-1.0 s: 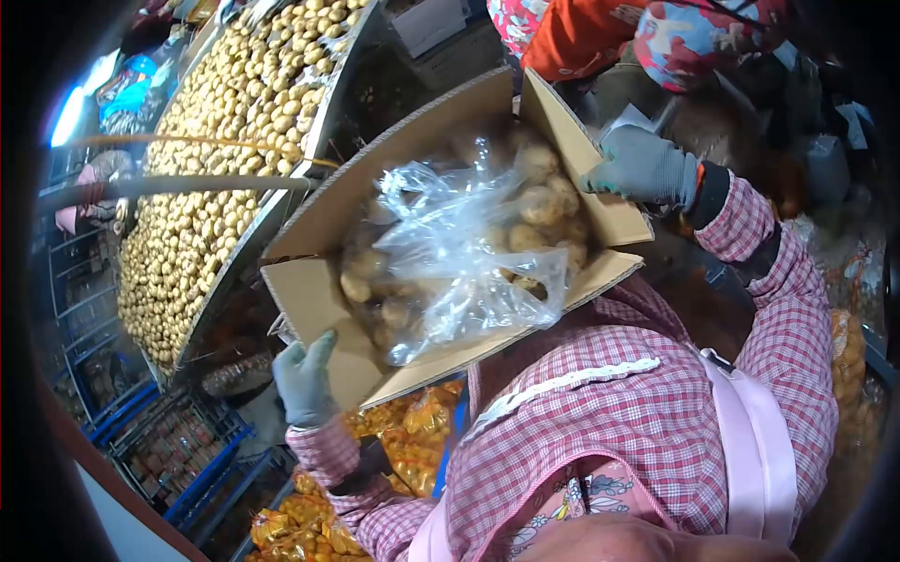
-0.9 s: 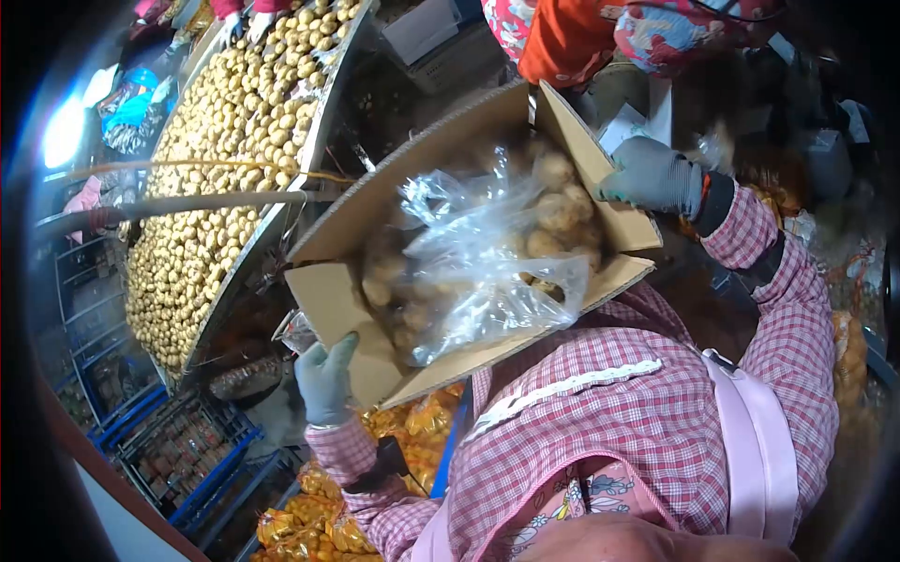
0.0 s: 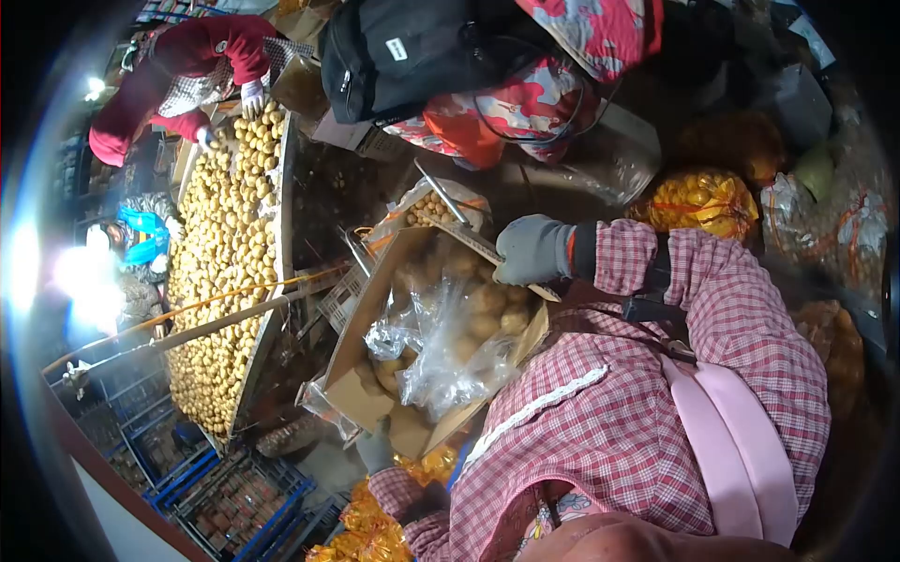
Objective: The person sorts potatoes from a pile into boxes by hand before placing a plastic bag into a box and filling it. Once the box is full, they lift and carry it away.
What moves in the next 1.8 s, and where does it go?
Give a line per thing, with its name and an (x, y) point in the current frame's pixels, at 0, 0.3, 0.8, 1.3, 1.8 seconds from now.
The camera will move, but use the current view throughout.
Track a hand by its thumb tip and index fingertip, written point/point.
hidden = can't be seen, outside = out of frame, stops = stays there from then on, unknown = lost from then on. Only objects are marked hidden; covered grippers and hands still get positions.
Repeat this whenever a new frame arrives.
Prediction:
open cardboard box of bagged potatoes: (439, 334) (437, 342) (433, 347) (448, 303) (451, 298)
left hand: (385, 419)/(381, 415) (379, 413)/(376, 408) (380, 418)/(380, 416) (372, 432)/(374, 430) (360, 452)/(363, 447)
right hand: (500, 278)/(519, 263) (501, 279)/(516, 264) (495, 282)/(511, 259) (526, 201)/(530, 186) (533, 203)/(533, 194)

